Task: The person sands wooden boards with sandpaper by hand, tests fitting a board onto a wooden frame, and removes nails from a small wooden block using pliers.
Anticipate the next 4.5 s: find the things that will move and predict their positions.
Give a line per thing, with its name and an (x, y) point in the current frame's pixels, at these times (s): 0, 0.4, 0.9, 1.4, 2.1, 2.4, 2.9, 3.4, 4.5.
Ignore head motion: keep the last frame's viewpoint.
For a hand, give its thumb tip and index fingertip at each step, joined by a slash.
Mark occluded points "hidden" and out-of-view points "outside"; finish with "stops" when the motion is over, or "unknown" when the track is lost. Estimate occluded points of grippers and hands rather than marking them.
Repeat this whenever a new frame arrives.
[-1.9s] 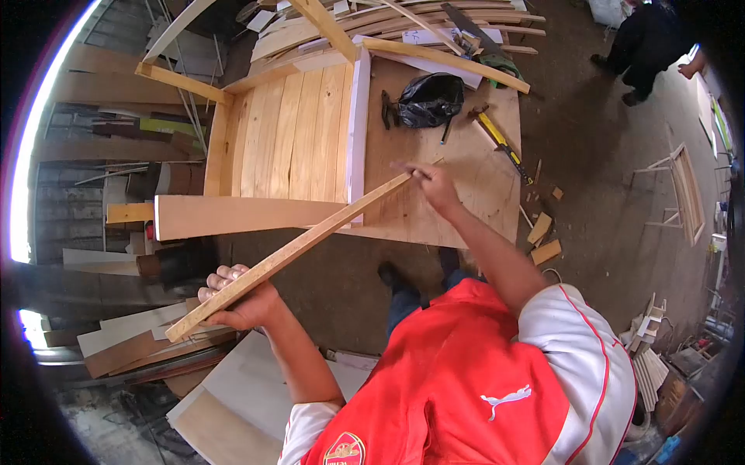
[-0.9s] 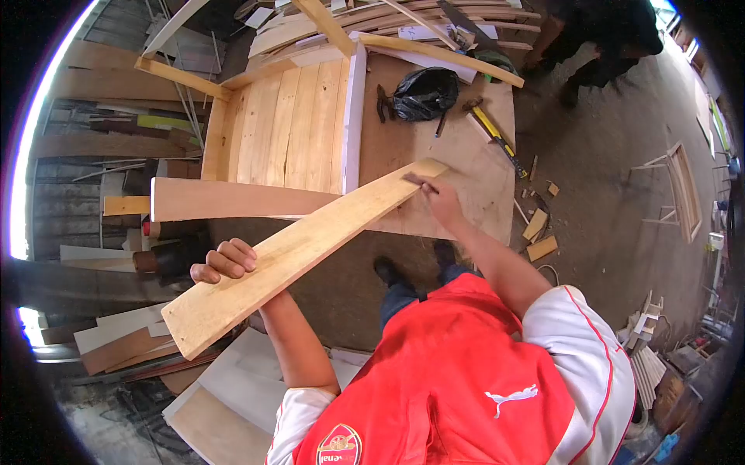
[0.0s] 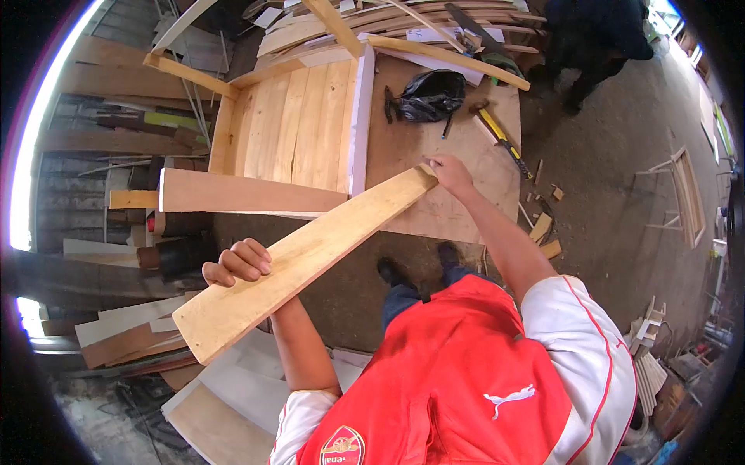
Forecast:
long curved wooden board: (320, 244) (314, 255) (309, 256) (300, 259) (269, 289) (264, 285) (265, 256) (302, 263) (250, 306)
folded sandpaper: (428, 166) (419, 163) (385, 180) (341, 202) (350, 210) (364, 207) (362, 213) (390, 227) (316, 232)
left hand: (215, 302)/(235, 278) (221, 305)/(240, 286) (221, 301)/(237, 285) (219, 300)/(236, 283) (226, 301)/(243, 287) (223, 295)/(239, 281) (211, 295)/(219, 250) (217, 295)/(234, 254) (210, 300)/(230, 300)
right hand: (431, 163)/(427, 159) (424, 164)/(420, 162) (392, 183)/(384, 180) (352, 203)/(343, 201) (358, 215)/(349, 209) (369, 213)/(368, 203) (360, 219)/(358, 208) (395, 227)/(395, 223) (326, 240)/(318, 224)

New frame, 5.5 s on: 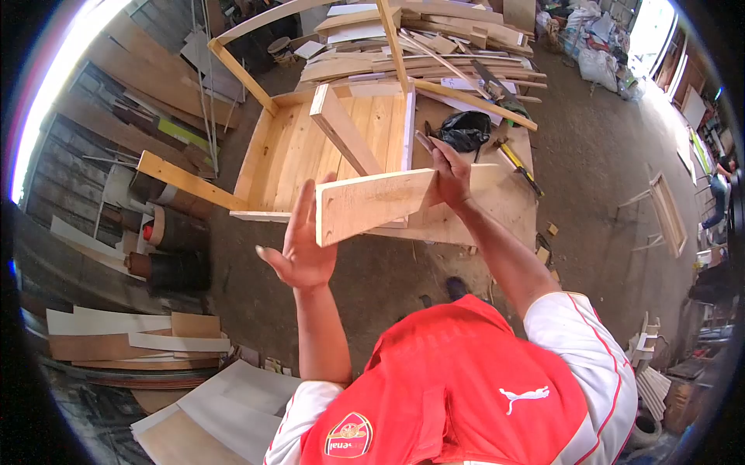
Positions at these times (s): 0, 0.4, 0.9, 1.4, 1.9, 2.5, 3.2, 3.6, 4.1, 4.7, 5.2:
long curved wooden board: (398, 195) (396, 205) (403, 206) (401, 208) (397, 207) (431, 200) (405, 210) (423, 202) (435, 190) (442, 178) (443, 178)
folded sandpaper: (425, 142) (420, 157) (423, 181) (444, 177) (414, 181) (352, 198) (454, 177) (485, 173) (491, 168) (501, 168) (499, 166)
left hand: (269, 249)/(310, 179) (324, 212)/(316, 196) (323, 218)/(319, 199) (318, 218)/(319, 202) (315, 218)/(316, 202) (337, 215)/(321, 188) (313, 227)/(302, 206) (338, 223)/(306, 205) (331, 201)/(306, 189) (339, 176)/(313, 166) (340, 175)/(313, 166)
right hand: (434, 152)/(432, 141) (432, 171)/(430, 157) (436, 188)/(425, 175) (448, 185)/(443, 173) (423, 191)/(412, 176) (368, 219)/(356, 193) (460, 186)/(457, 175) (484, 178)/(480, 168) (496, 173)/(493, 165) stops

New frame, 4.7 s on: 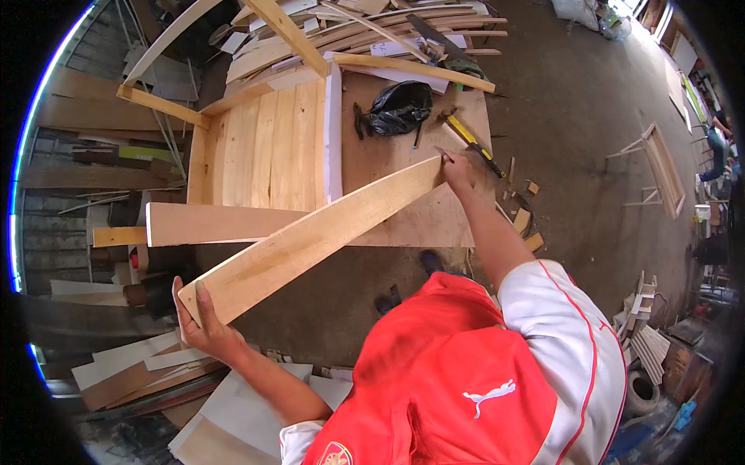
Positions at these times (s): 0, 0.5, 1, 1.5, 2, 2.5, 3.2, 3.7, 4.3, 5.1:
long curved wooden board: (324, 230) (325, 230) (323, 234) (284, 273) (273, 303) (302, 282) (288, 272) (270, 279) (293, 262) (325, 264)
folded sandpaper: (443, 153) (440, 152) (421, 160) (297, 224) (228, 285) (250, 276) (311, 218) (381, 196) (400, 181) (433, 165)
left hand: (197, 288)/(179, 277) (196, 290)/(178, 280) (197, 292)/(179, 280) (201, 299)/(182, 290) (199, 326)/(182, 301) (232, 306)/(223, 279) (210, 315)/(226, 271) (162, 331)/(169, 308) (160, 335)/(166, 313) (206, 352)/(209, 340)
right hand: (443, 158)/(439, 150) (438, 156)/(437, 150) (424, 164)/(422, 157) (308, 238)/(301, 214) (245, 300)/(225, 276) (262, 288)/(254, 270) (322, 232)/(314, 213) (384, 204)/(380, 190) (406, 183)/(400, 172) (433, 170)/(430, 176)

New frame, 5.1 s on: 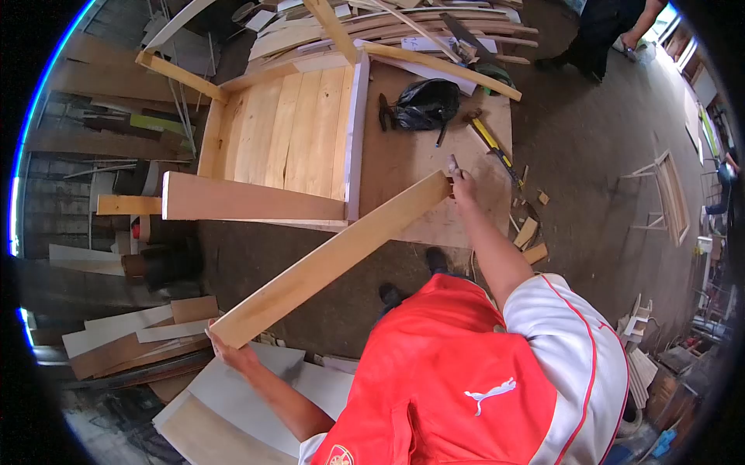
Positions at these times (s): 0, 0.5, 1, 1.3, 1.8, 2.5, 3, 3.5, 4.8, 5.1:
long curved wooden board: (340, 252) (376, 224) (392, 189) (282, 353) (319, 322) (350, 322) (371, 341) (410, 273) (472, 282) (492, 276)
folded sandpaper: (454, 165) (482, 79) outside hidden hidden (250, 422) (278, 442) (346, 447) (465, 442) outside
left hand: (207, 333)/(211, 320) (277, 320)/(282, 309) (327, 270)/(339, 268) (352, 239)/(356, 228) (338, 339)/(296, 66) (231, 344)/(315, 187) (244, 371)/(365, 205) (252, 303)/(336, 120) (495, 293)/(512, 217) (514, 290)/(538, 218)
right hand: (455, 170)/(450, 175) (488, 92)/(478, 92) outside unknown

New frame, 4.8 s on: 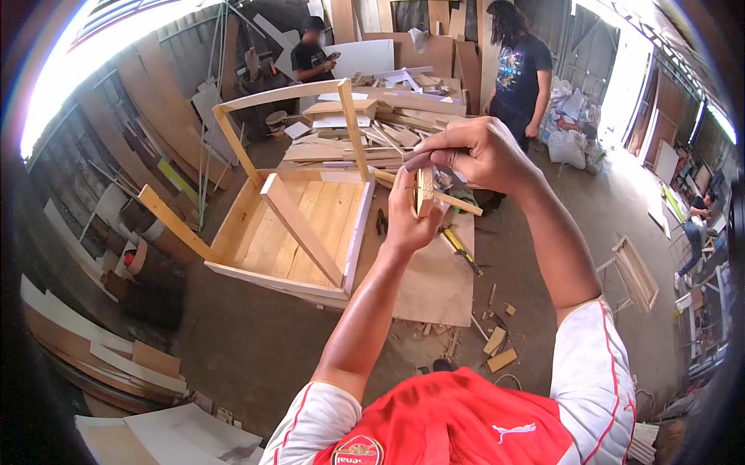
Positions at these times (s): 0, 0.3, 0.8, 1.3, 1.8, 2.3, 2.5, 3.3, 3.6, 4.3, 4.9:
long curved wooden board: (425, 192) (432, 195) (431, 201) (420, 209) (403, 205) (394, 203) (393, 201) (391, 203) (376, 206) (406, 225) (365, 316)
folded sandpaper: (420, 160) (423, 164) (424, 173) (422, 179) (402, 171) (381, 177) (384, 162) (384, 150) (411, 140) (407, 270) hidden
left hand: (434, 200)/(430, 165) (441, 204)/(439, 170) (439, 211)/(435, 174) (434, 212)/(422, 175) (418, 214)/(413, 182) (407, 210)/(395, 178) (406, 212)/(392, 180) (410, 220)/(398, 201) (407, 212)/(397, 197) (413, 256)/(394, 237) (387, 300)/(377, 282)
right hand: (435, 162)/(421, 151) (438, 173)/(429, 166) (441, 172)/(431, 165) (442, 172)/(432, 164) (425, 167)/(412, 162) (403, 179)/(393, 168) (405, 170)/(396, 159) (407, 158)/(398, 146) (436, 146)/(421, 138) (414, 269)/(410, 262) (405, 248)/(403, 256)

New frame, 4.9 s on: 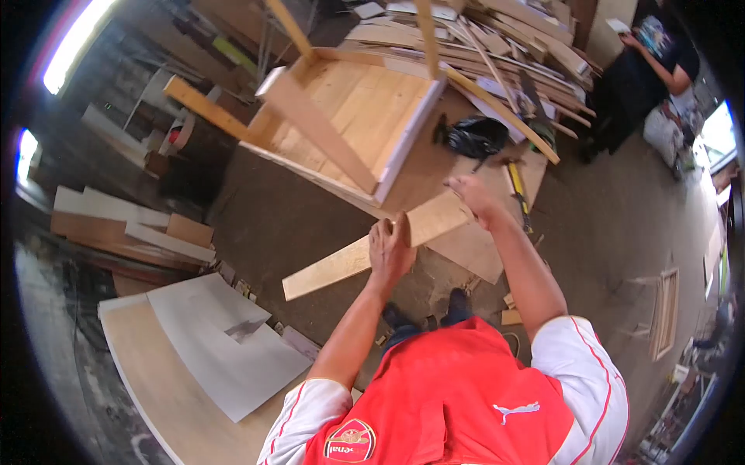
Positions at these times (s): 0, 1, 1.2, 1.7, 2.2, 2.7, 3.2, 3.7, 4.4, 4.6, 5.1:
long curved wooden board: (378, 248) (213, 183) (209, 153) (205, 113) (171, 109) (168, 106) (171, 100) stops
left hand: (409, 236)/(402, 212) (174, 187)/(189, 168) (169, 158)/(187, 140) (175, 117)/(191, 101) (174, 127)/(193, 108) (148, 98)/(167, 75) (153, 95)/(172, 80) (157, 89)/(173, 80) (159, 86)/(168, 82) stops
right hand: (451, 180)/(446, 188) (312, 159)/(313, 143) (312, 133)/(322, 121) (170, 145)/(169, 128) (171, 115)/(175, 107) (180, 108)/(182, 101) (182, 101)/(183, 95) stops

